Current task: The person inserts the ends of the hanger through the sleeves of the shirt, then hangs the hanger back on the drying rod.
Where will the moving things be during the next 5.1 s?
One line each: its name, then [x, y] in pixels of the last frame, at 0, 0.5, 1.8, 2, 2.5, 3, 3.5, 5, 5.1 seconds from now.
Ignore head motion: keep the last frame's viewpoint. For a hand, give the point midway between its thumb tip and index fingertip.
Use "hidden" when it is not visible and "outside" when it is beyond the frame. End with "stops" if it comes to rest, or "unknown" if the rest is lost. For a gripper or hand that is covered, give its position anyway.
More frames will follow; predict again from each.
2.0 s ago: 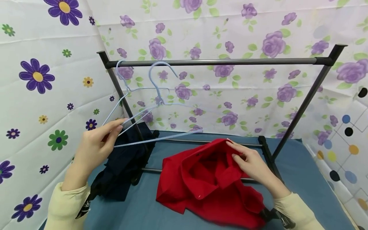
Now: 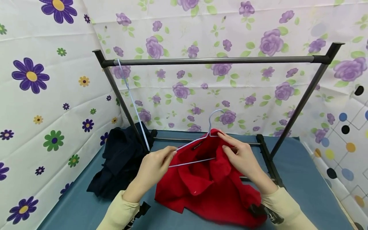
light blue wire hanger: [209, 136] [213, 135] [208, 135] [211, 135] [215, 137] [219, 142] [221, 145] [224, 143] [227, 141]
red shirt: [209, 179] [212, 178] [213, 179] [214, 179] [214, 181] [216, 182] [217, 183] [216, 179] [217, 178]
left hand: [175, 152] [180, 152] [175, 154] [178, 154] [180, 154] [185, 157] [184, 158] [175, 151] [173, 152]
right hand: [218, 139] [215, 138] [234, 132] [232, 133] [230, 133] [223, 140] [223, 146] [225, 145] [228, 143]

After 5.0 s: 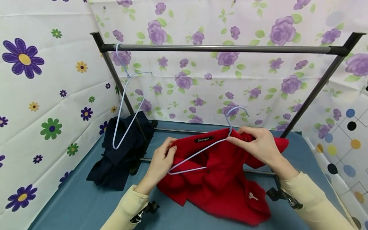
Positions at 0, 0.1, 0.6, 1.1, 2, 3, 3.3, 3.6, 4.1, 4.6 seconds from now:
light blue wire hanger: [229, 137] [231, 135] [240, 131] [241, 131] [254, 132] [266, 146] [264, 147] [258, 148] [251, 150] [250, 133]
red shirt: [219, 174] [220, 173] [223, 172] [224, 173] [228, 172] [228, 176] [224, 178] [223, 177] [226, 178] [234, 173]
left hand: [177, 145] [175, 145] [176, 147] [172, 150] [188, 157] [216, 167] [203, 161] [196, 169] [198, 172] [205, 168]
right hand: [229, 139] [233, 137] [241, 134] [241, 134] [253, 134] [263, 148] [260, 148] [255, 149] [252, 149] [274, 129]

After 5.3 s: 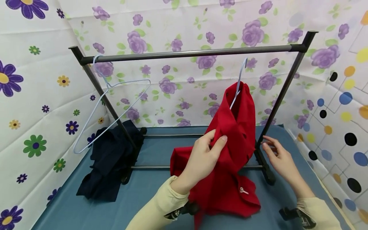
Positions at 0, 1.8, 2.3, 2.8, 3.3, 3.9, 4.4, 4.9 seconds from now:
light blue wire hanger: [237, 95] [259, 76] stops
red shirt: [225, 157] [252, 146] [248, 144] stops
left hand: [224, 140] [275, 120] [259, 126] [223, 124] [191, 112] [157, 123] [114, 128] [53, 135]

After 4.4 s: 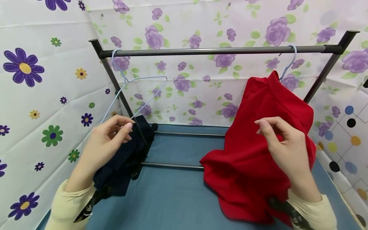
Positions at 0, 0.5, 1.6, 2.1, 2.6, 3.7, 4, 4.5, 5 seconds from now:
navy blue shirt: [125, 157] [125, 157] [125, 152] [126, 153] [127, 157] [149, 166] [167, 170] [192, 176] [192, 179]
left hand: [131, 125] [71, 128] [114, 145] [116, 151] [116, 153] [147, 156] [166, 161] [194, 173] [189, 177]
right hand: [254, 124] [216, 128] [163, 142] [143, 151] [139, 152] [162, 158] [179, 165] [208, 165] [210, 171]

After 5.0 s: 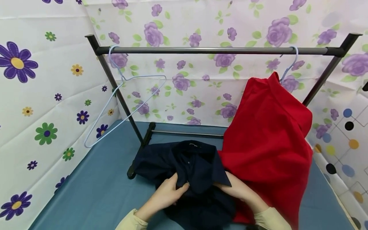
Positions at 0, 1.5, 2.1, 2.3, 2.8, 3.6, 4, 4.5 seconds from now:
navy blue shirt: [190, 180] [191, 180] [191, 180] [191, 181] [193, 179] [190, 163] [194, 137] [194, 99]
left hand: [187, 178] [175, 164] [176, 170] [172, 171] [165, 156] [152, 111] [144, 66] outside
right hand: [207, 172] [206, 164] [206, 167] [208, 164] [214, 145] [224, 110] [230, 69] outside

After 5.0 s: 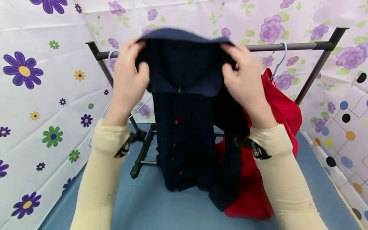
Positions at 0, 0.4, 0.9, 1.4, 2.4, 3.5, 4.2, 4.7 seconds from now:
navy blue shirt: [193, 115] [193, 151] [196, 160] [194, 158] [197, 162] stops
light blue wire hanger: [112, 64] [112, 64] [112, 64] [112, 64] [112, 64] [124, 84] [127, 77] [138, 88]
left hand: [143, 55] [162, 112] [172, 134] [158, 135] [153, 134] [113, 122] [112, 119] [114, 130]
right hand: [221, 56] [211, 110] [207, 129] [217, 126] [212, 131] [212, 135] [212, 136] [212, 132]

